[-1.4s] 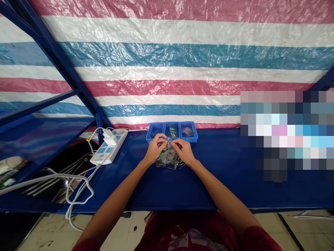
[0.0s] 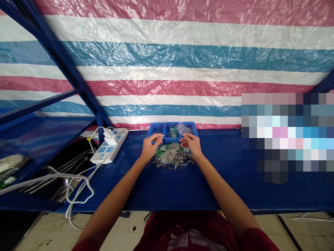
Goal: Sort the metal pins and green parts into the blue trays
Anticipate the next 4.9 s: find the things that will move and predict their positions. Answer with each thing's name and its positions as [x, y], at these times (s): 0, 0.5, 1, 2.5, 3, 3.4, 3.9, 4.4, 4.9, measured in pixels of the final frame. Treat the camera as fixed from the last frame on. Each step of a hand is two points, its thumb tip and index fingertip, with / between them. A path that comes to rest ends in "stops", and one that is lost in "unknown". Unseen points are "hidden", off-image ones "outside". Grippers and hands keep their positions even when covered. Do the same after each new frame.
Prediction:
small clear plastic bag: [181, 129] [188, 131] [188, 131] hidden hidden hidden hidden hidden hidden
left hand: [162, 138]/[164, 137] [169, 145]/[170, 143] [169, 167]/[167, 165] [169, 141]/[169, 142] [169, 141]/[169, 141] [169, 141]/[168, 141] [170, 142]/[169, 141] [169, 141]/[170, 140] [169, 141]/[168, 138]
right hand: [182, 135]/[181, 138] [183, 145]/[184, 145] [179, 158]/[180, 158] [176, 141]/[174, 142] [175, 142]/[174, 143] [175, 141]/[174, 143] [175, 142]/[174, 144] [178, 140]/[174, 141] [171, 146]/[170, 146]

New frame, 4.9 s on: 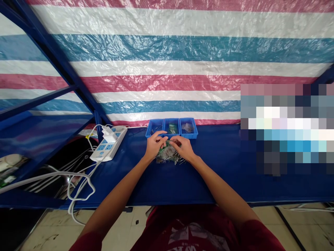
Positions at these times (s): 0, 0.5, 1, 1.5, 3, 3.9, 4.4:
thin metal pin: [169, 140] [170, 139] [168, 139] [170, 138] [156, 126] hidden hidden
left hand: [168, 137]/[167, 134] [168, 138]/[167, 139] [165, 136]/[163, 143] [168, 137]/[168, 138] [157, 125]/[157, 126] [168, 149]/[168, 144] [167, 145]/[167, 143]
right hand: [170, 142]/[169, 142] [173, 138]/[172, 141] [170, 141]/[170, 142] [173, 139]/[170, 140] [175, 137]/[172, 137] [173, 144]/[174, 142] [173, 144]/[173, 143]

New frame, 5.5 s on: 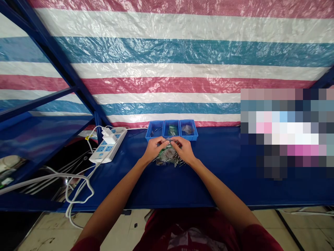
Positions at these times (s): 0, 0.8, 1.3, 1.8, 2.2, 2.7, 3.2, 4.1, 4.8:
left hand: [169, 142]/[166, 147] [165, 142]/[164, 146] [170, 143]/[170, 142] [168, 140]/[167, 146] [169, 142]/[169, 140] [168, 141]/[170, 141] [167, 139]/[168, 136] [166, 138]/[168, 141] [168, 140]/[169, 140]

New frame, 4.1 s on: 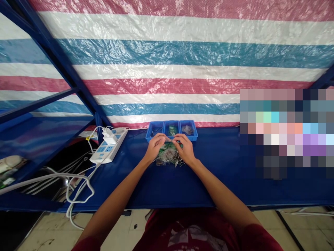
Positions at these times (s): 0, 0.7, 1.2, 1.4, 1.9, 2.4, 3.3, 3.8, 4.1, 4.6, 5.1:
small clear plastic bag: [169, 141] [170, 140] [169, 146] [173, 144] [187, 131] stops
right hand: [174, 141]/[171, 142] [174, 141]/[172, 141] [171, 143]/[171, 142] [174, 142]/[177, 142] [183, 138]/[182, 137] [182, 168]/[180, 165] [177, 155]/[175, 157] [174, 136]/[172, 137] [175, 138]/[175, 138] [175, 140]/[174, 140] [174, 140]/[173, 142]

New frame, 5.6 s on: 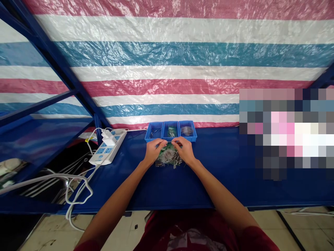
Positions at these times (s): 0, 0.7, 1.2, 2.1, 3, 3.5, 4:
left hand: [166, 142]/[167, 145] [166, 142]/[166, 142] [165, 139]/[166, 138] [169, 143]/[168, 140] [166, 143]/[168, 137] [168, 143]/[167, 141] [167, 141]/[168, 140]

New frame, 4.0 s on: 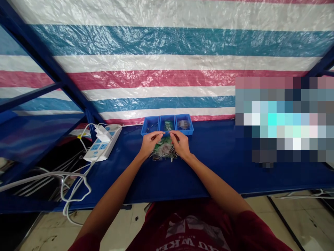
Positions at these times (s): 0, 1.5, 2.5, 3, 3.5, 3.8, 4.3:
thin metal pin: [166, 133] [154, 122] hidden hidden hidden hidden hidden
left hand: [163, 135]/[164, 134] [153, 124]/[153, 127] [164, 147]/[162, 142] [164, 145]/[162, 142] [163, 145]/[163, 142] [163, 144]/[163, 141] [160, 137]/[162, 137]
right hand: [171, 135]/[167, 134] [171, 135]/[168, 136] [170, 142]/[170, 140] [169, 140]/[170, 141] [169, 140]/[169, 141] [169, 140]/[169, 141] [171, 138]/[170, 139]

